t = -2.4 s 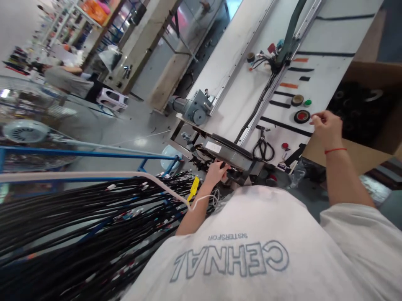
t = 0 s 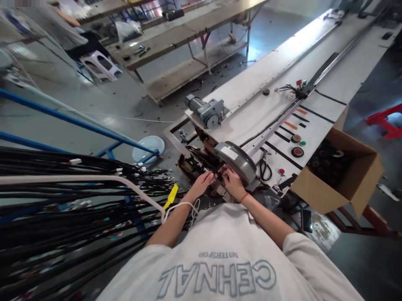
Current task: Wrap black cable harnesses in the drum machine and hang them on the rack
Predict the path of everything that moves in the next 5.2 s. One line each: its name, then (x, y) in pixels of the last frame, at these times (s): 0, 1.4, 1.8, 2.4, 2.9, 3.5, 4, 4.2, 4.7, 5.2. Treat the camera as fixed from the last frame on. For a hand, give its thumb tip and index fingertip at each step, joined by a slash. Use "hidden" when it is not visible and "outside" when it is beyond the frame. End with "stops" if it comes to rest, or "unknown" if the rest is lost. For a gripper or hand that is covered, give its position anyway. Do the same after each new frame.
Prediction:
black cable harness with coloured connectors: (217, 174) (218, 178) (217, 185) (210, 192) (216, 185) (205, 194) (210, 187) (213, 186) (220, 179) (214, 186)
left hand: (215, 173)/(216, 178) (218, 179)/(220, 181) (215, 193)/(214, 196) (213, 194)/(212, 197) (216, 193)/(212, 196) (195, 211)/(195, 214) (202, 197)/(205, 200) (207, 192)/(210, 196) (218, 180)/(220, 187) (209, 201)/(207, 202)
right hand: (224, 176)/(223, 176) (227, 185)/(224, 176) (283, 167)/(297, 173) stops

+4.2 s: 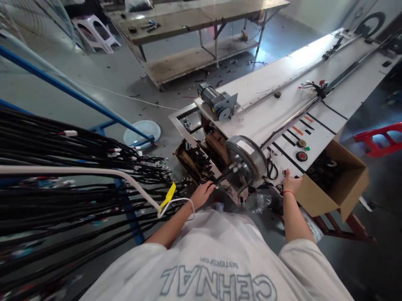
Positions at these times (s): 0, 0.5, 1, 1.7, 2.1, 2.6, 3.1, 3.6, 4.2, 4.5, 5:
black cable harness with coloured connectors: (220, 179) (228, 173) (218, 180) (225, 175) (224, 177) (219, 181) (224, 173) (215, 180) (219, 177) (228, 170) (223, 175)
left hand: (214, 185)/(215, 189) (227, 174)/(226, 181) (214, 194)/(211, 195) (223, 178)/(221, 184) (226, 185)/(220, 188) (212, 188)/(211, 191) (227, 176)/(224, 179) (209, 187)/(206, 191) (215, 174)/(219, 181) (230, 172)/(227, 177) (225, 177)/(223, 186)

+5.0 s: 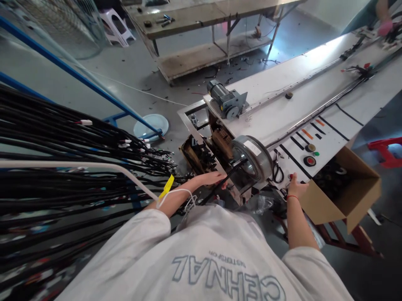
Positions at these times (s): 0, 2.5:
black cable harness with coloured connectors: (227, 175) (243, 166)
left hand: (229, 177)/(226, 186) (241, 170)/(237, 167)
right hand: (294, 173)/(302, 181) (272, 168)/(273, 169)

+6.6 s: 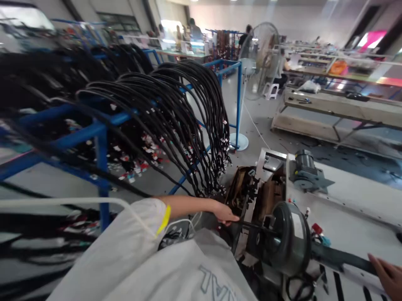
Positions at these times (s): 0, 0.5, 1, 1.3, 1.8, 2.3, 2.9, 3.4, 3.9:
black cable harness with coloured connectors: (250, 225) (203, 221) (140, 190) (96, 129) (137, 199) (192, 293) (281, 247) (274, 235) (267, 258)
left hand: (239, 221)/(227, 226) (198, 192)/(190, 211) (32, 158)/(73, 166) outside/(2, 226) outside/(47, 198) (236, 274)/(230, 297) (288, 247)/(279, 262) (231, 221)/(219, 227) (242, 246)/(239, 254)

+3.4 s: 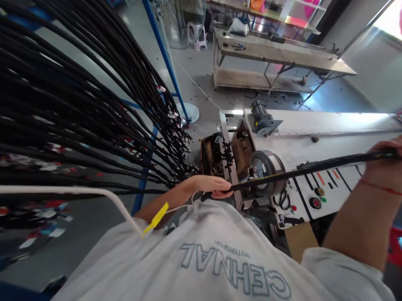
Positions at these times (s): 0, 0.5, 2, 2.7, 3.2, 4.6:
black cable harness with coloured connectors: (270, 178) (262, 195) (276, 202) (269, 206) (267, 205) (241, 171)
left hand: (234, 189)/(223, 199) (243, 199)/(242, 205) (255, 207)/(248, 212) (251, 214)/(242, 218) (237, 206)/(226, 214) (236, 169)/(234, 173)
right hand: outside (294, 194)/(299, 202) (298, 196)/(297, 190) (292, 197)/(295, 194) unknown

